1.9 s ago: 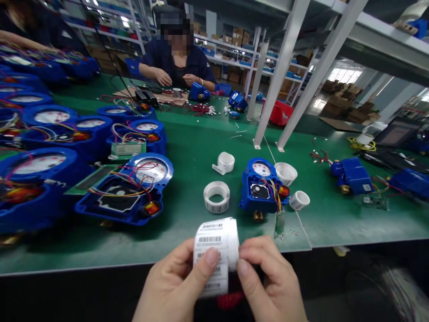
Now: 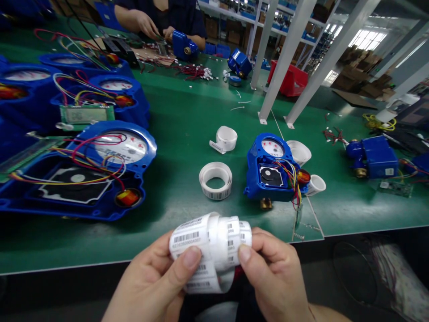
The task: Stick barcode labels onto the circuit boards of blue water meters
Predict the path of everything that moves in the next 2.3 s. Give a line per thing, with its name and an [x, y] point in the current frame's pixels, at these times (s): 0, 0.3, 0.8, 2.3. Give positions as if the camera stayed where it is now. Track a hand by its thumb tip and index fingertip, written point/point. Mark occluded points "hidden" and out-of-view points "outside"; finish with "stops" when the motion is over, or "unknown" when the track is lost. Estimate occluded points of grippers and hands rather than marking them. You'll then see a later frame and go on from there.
large roll of barcode labels: [208, 248] [206, 249] [208, 259] [204, 270]
left hand: [209, 250]/[205, 228] [206, 252]/[209, 228] [209, 248]/[212, 224] [221, 278]/[205, 245]
right hand: [237, 251]/[233, 272] [236, 252]/[228, 269] [232, 250]/[236, 273] [239, 239]/[243, 267]

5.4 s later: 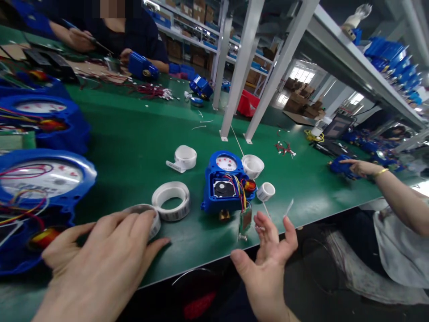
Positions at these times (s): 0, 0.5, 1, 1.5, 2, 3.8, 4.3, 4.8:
green circuit board with wires: [245, 222] [264, 206] [274, 194] [274, 194] [278, 192] hidden hidden [263, 177]
single barcode label: [289, 207] [295, 197] [301, 188] [306, 181] [274, 221] [233, 206] stops
right hand: [238, 248]/[283, 222] [280, 203]/[271, 197] [287, 178]/[265, 192] [308, 195]/[306, 191] [283, 223]/[283, 225] [243, 208]/[242, 211] [243, 206]/[242, 206] [243, 205]/[241, 207]

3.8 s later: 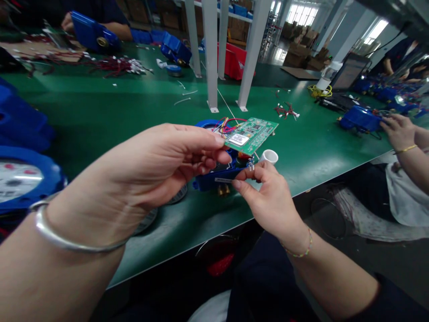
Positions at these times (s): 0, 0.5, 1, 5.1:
large roll of barcode labels: [145, 221] [145, 221] [145, 221] [184, 154]
ring-shaped roll of barcode labels: [180, 194] [180, 194] [180, 194] [210, 142]
green circuit board with wires: hidden hidden [251, 139] [331, 126]
blue water meter: [25, 190] [25, 190] [25, 190] [10, 268]
right hand: [236, 182]/[234, 185] [235, 179]/[234, 179] [234, 178]/[234, 180] [200, 159]/[196, 159]

